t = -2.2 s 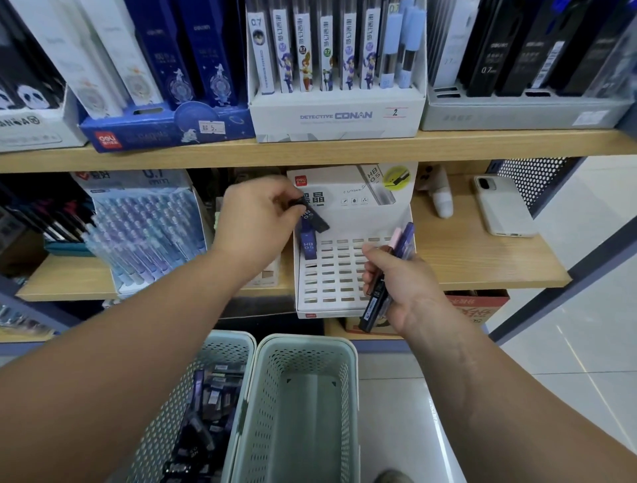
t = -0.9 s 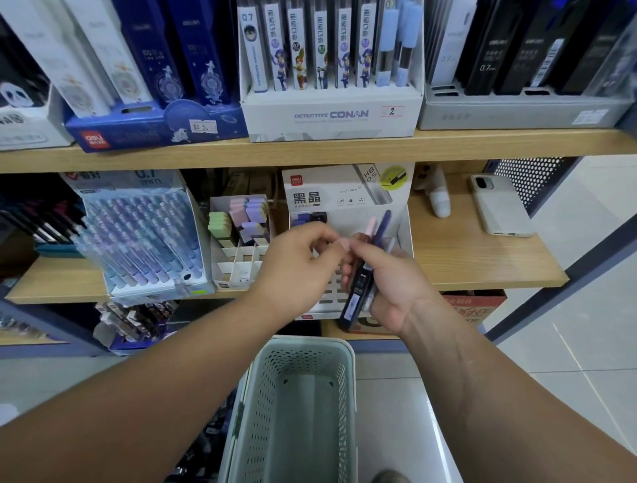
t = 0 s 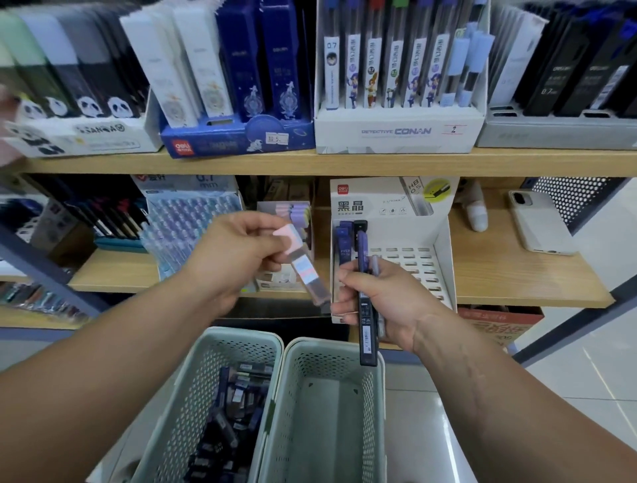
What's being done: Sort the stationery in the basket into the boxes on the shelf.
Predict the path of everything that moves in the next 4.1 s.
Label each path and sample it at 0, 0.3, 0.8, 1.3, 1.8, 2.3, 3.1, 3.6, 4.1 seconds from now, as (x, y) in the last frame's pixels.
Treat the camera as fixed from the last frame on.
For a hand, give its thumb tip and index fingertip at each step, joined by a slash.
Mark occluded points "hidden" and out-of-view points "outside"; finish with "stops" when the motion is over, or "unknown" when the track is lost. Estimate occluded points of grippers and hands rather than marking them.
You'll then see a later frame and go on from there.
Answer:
pink-capped lead case: (303, 264) (264, 233) (275, 225) (282, 215) (283, 218) hidden hidden (282, 219) (282, 219)
blue pencil lead case: (362, 254) (355, 246) (349, 248) (356, 247) (349, 247) (343, 241) (330, 243) (345, 251) (346, 255)
black pencil lead case: (367, 327) (354, 313) (355, 316) (359, 317) (354, 318) (357, 318) (410, 330) (407, 319) (404, 300)
white translucent lead case: (375, 269) (371, 260) (370, 264) (375, 264) (368, 264) (365, 260) (417, 273) (425, 267) hidden
left hand: (283, 246)/(290, 232) (252, 224)/(256, 218) (272, 211)/(272, 208) (275, 203)/(276, 200) (278, 210)/(278, 214) (288, 218)/(291, 218) (324, 231)/(326, 223) (339, 240)/(344, 232) (343, 245)/(343, 239)
right hand: (336, 273)/(337, 271) (337, 267)/(337, 264) (337, 270)/(338, 266) (339, 268)/(343, 264) (334, 270)/(337, 265) (323, 266)/(326, 260) (379, 287)/(380, 280) (386, 277)/(387, 271) (395, 251)/(400, 254)

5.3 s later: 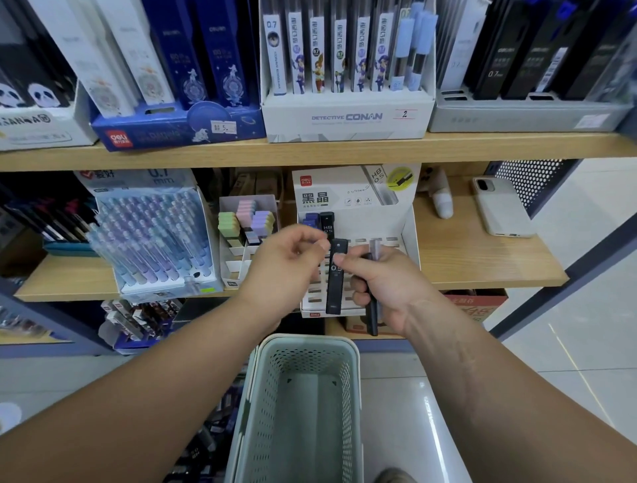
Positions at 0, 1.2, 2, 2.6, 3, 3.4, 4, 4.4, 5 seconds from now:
black pencil lead case: (336, 276) (328, 233) (331, 232) (331, 232) hidden hidden hidden hidden hidden
black pencil lead case: (371, 304) (378, 292) (361, 281) (320, 246) (327, 233) (327, 240) (329, 236) stops
white translucent lead case: (375, 252) hidden hidden (369, 261) (397, 257) (399, 252) (381, 247) (347, 230) (359, 244)
left hand: (321, 244)/(328, 242) (323, 216)/(325, 214) (364, 284)/(360, 279) (314, 228)/(309, 211) (321, 223)/(320, 217) (322, 226)/(321, 222) (351, 238)/(345, 263) (322, 247)/(322, 243) (321, 250)/(317, 235)
right hand: (331, 258)/(347, 258) (373, 237)/(365, 247) (352, 220)/(343, 252) (330, 270)/(336, 265) (364, 252)/(366, 260) (368, 249)/(369, 255) (412, 209)/(370, 216) (373, 217)/(372, 228) (370, 235)/(380, 218)

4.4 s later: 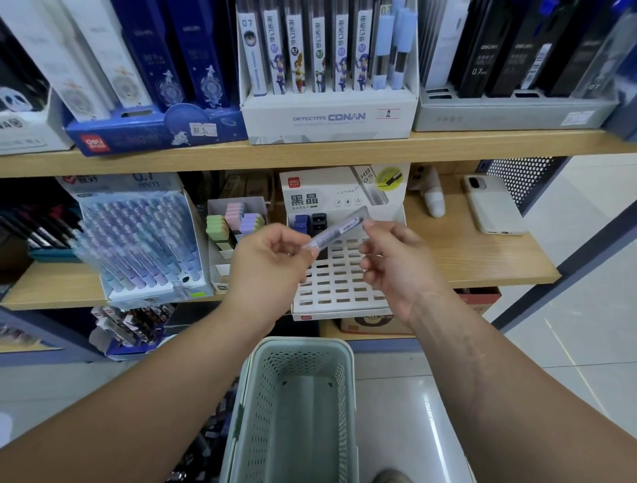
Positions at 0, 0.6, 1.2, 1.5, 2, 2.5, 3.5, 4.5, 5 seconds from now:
white translucent lead case: (336, 231) (349, 246) (331, 255) (358, 232) (344, 215) (337, 226) (333, 222) stops
left hand: (311, 249)/(311, 245) (310, 252)/(305, 238) (316, 231)/(319, 216) (297, 257)/(297, 230) (302, 267)/(300, 222) (305, 265)/(299, 219) (301, 293)/(287, 232) (182, 477)/(200, 435) outside/(210, 447)
right hand: (362, 218)/(362, 228) (360, 236)/(370, 218) (320, 252)/(321, 224) (361, 221)/(368, 200) (352, 210)/(348, 193) (345, 222)/(333, 206) (345, 236)/(339, 209) (234, 414)/(249, 371) (233, 414)/(250, 371)

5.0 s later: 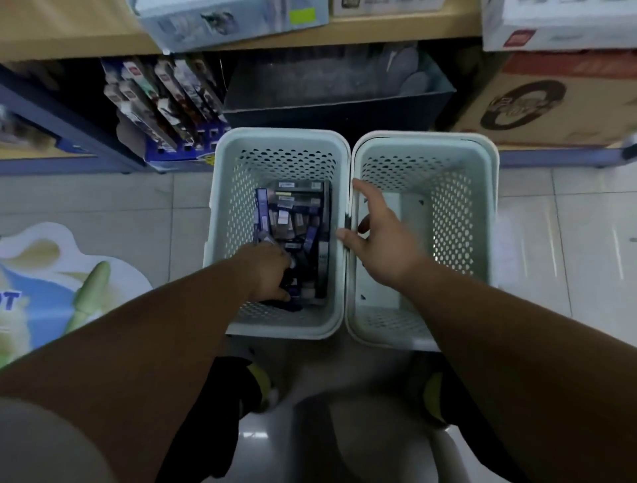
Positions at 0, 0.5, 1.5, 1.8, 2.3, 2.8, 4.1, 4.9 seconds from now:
white translucent lead case: hidden hidden hidden hidden (305, 165) hidden outside outside
blue pencil lead case: hidden hidden hidden hidden (270, 235) (422, 104) outside (550, 2)
black pencil lead case: hidden hidden hidden hidden (254, 227) (375, 108) outside outside
left hand: (292, 296)/(291, 258) (310, 296)/(292, 264) (296, 307)/(287, 294) (293, 295)/(282, 281) (306, 192)/(307, 190) outside outside outside
right hand: (339, 225)/(355, 176) (339, 225)/(354, 174) (338, 224)/(354, 173) (340, 226)/(355, 175) (372, 137)/(356, 166) outside outside outside

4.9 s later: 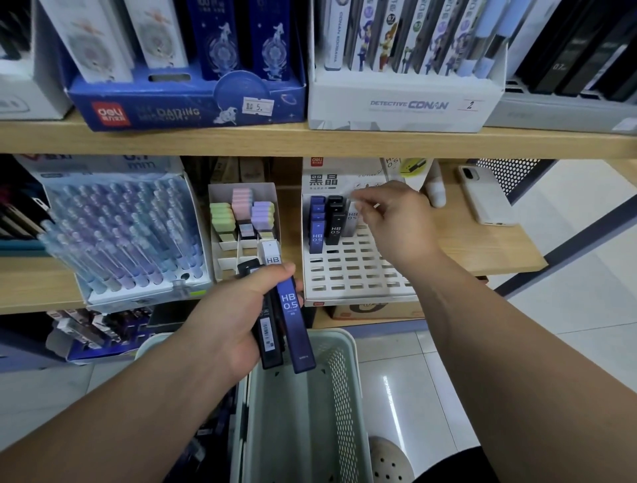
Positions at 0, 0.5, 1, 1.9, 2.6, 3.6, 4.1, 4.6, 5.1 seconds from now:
white translucent lead case: (272, 253) (268, 251) (297, 264) (373, 214) (354, 224) stops
blue pencil lead case: (295, 323) (292, 320) (306, 338) (296, 329) (295, 328) (310, 321) (308, 314) (335, 233) (321, 243)
white translucent lead case: hidden hidden hidden (278, 264) (273, 266) (278, 266) (270, 268) (267, 276) (265, 275)
black pencil lead case: (265, 321) (264, 318) (276, 331) (271, 326) (268, 326) (274, 319) (272, 314) (262, 319) (264, 315)
left hand: (299, 266)/(300, 271) (298, 263)/(299, 271) (318, 282)/(321, 288) (308, 280)/(308, 286) (306, 280)/(303, 287) (305, 272)/(311, 278) (294, 267)/(301, 272) (286, 277)/(284, 276) (276, 273)/(281, 275)
right hand: (360, 201)/(353, 192) (330, 205)/(333, 217) (288, 262)/(296, 265) (386, 194)/(391, 184) (365, 217)/(356, 207) (295, 289)/(297, 277) (293, 294)/(298, 278) (344, 221)/(350, 210) (328, 239)/(326, 229)

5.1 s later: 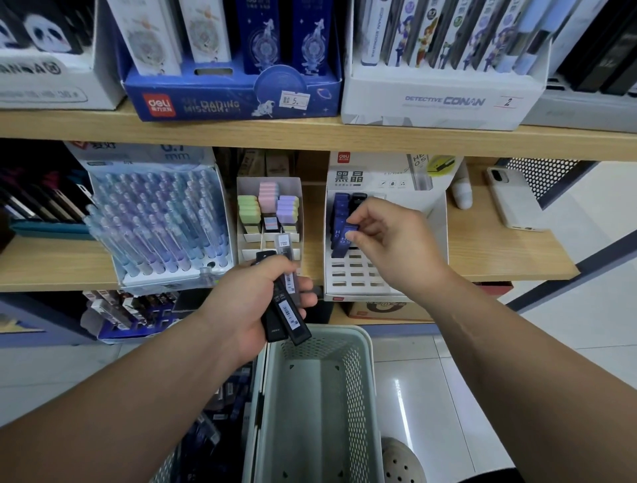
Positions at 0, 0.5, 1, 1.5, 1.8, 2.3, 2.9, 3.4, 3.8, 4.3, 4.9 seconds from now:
white translucent lead case: (288, 267) (302, 271) (325, 277) (343, 257) (395, 222) (383, 227) (381, 222) (380, 216) (380, 216) (380, 216) hidden
black pencil lead case: (286, 306) (288, 312) (301, 323) (297, 319) (290, 318) (285, 316) (318, 300) (317, 300) (371, 235) (366, 228) (359, 231)
black pencil lead case: (273, 321) (275, 326) (285, 330) (286, 328) (290, 323) (297, 315) (305, 305) (298, 313) (287, 301) (293, 292) (301, 294)
blue pencil lead case: hidden hidden hidden hidden hidden hidden hidden (298, 266) (299, 292) (305, 288) (296, 261)
left hand: (299, 266)/(303, 268) (311, 268)/(312, 268) (335, 276)/(336, 279) (333, 269)/(330, 273) (325, 259)/(314, 279) (317, 250)/(312, 280) (337, 270)/(338, 267) (333, 261)/(330, 271) (298, 255)/(317, 269) (299, 258)/(321, 263) (315, 262)/(316, 265)
right hand: (350, 235)/(349, 225) (351, 221)/(350, 216) (333, 243)/(332, 239) (360, 234)/(357, 221) (413, 204)/(415, 194) (397, 218)/(387, 207) (334, 232)/(340, 244) (327, 256)/(333, 263) (393, 211)/(394, 204) (382, 221)/(373, 205) (374, 227)/(363, 213)

